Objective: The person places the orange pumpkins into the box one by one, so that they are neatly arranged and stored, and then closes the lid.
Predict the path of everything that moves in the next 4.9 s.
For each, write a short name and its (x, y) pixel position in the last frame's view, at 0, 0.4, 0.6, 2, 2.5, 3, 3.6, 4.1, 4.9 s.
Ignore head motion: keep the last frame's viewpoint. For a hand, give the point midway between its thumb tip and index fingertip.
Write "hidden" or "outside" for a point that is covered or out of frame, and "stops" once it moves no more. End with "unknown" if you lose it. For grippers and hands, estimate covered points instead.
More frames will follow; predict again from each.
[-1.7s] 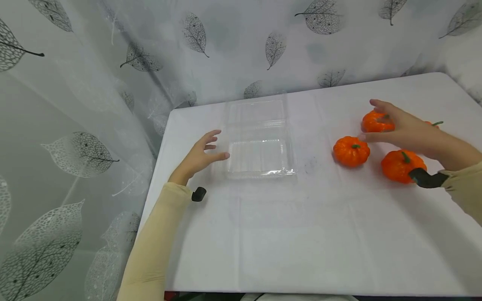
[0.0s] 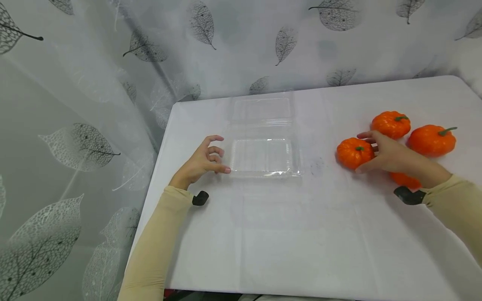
small orange pumpkin: (355, 153) (347, 153) (344, 152) (272, 136) (264, 126) (259, 140) (261, 149) (262, 149) (265, 149)
right hand: (358, 152) (352, 152) (348, 150) (278, 135) (269, 128) (264, 140) (266, 149) (269, 148) (282, 145)

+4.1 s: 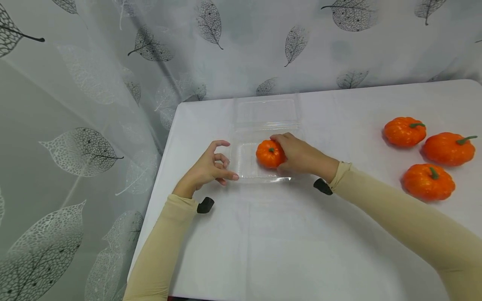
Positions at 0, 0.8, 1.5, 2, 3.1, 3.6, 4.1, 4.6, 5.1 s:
small orange pumpkin: (270, 154) (272, 154) (257, 149) (253, 148) stops
right hand: (277, 153) (290, 151) (272, 152) (267, 151) (264, 152) (282, 152) (334, 156) (420, 143) (446, 152)

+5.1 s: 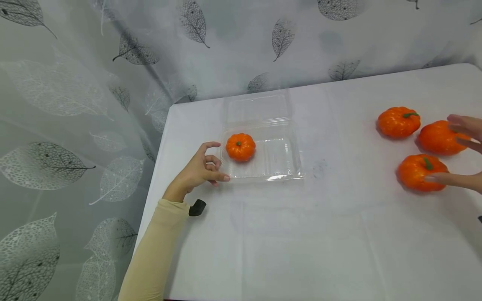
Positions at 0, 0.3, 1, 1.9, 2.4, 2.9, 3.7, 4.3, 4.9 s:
orange pumpkin with green stem: (423, 172) (423, 172) (423, 172) (423, 171) (409, 174) (389, 170) (336, 166) (301, 144) (279, 134)
right hand: (440, 142) (438, 150) (432, 166) (429, 168) (414, 171) (395, 168) (348, 159) (313, 143) (291, 133)

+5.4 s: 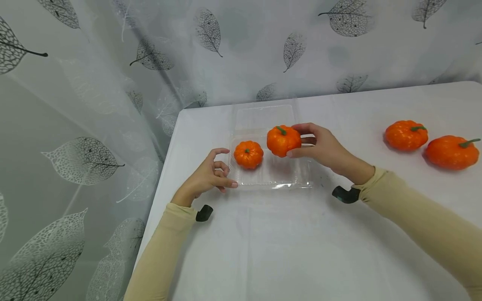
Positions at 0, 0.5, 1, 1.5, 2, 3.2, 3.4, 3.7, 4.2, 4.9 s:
orange pumpkin with green stem: (283, 140) (280, 143) (280, 147) (281, 148) (282, 151) stops
right hand: (292, 139) (288, 144) (288, 147) (288, 149) (291, 151) (292, 151) (291, 151) (291, 150) (312, 131) (373, 103)

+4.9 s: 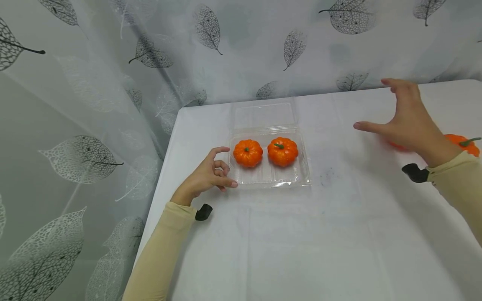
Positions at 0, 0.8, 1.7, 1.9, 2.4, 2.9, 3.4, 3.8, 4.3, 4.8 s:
orange pumpkin with green stem: (399, 145) (399, 145) (399, 145) (410, 133) (404, 134) (385, 136) (360, 141) (338, 144) (295, 151) (264, 163)
right hand: (374, 102) (412, 112) (415, 135) (415, 137) (409, 138) (386, 135) (362, 138) (340, 141) (302, 145) (273, 158)

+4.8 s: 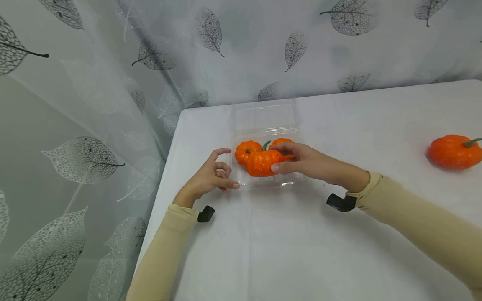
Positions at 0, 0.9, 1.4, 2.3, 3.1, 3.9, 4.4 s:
orange pumpkin with green stem: (264, 163) (255, 170) (253, 172) stops
right hand: (274, 159) (264, 166) (261, 169) (261, 170) (261, 174) (265, 172) (305, 168)

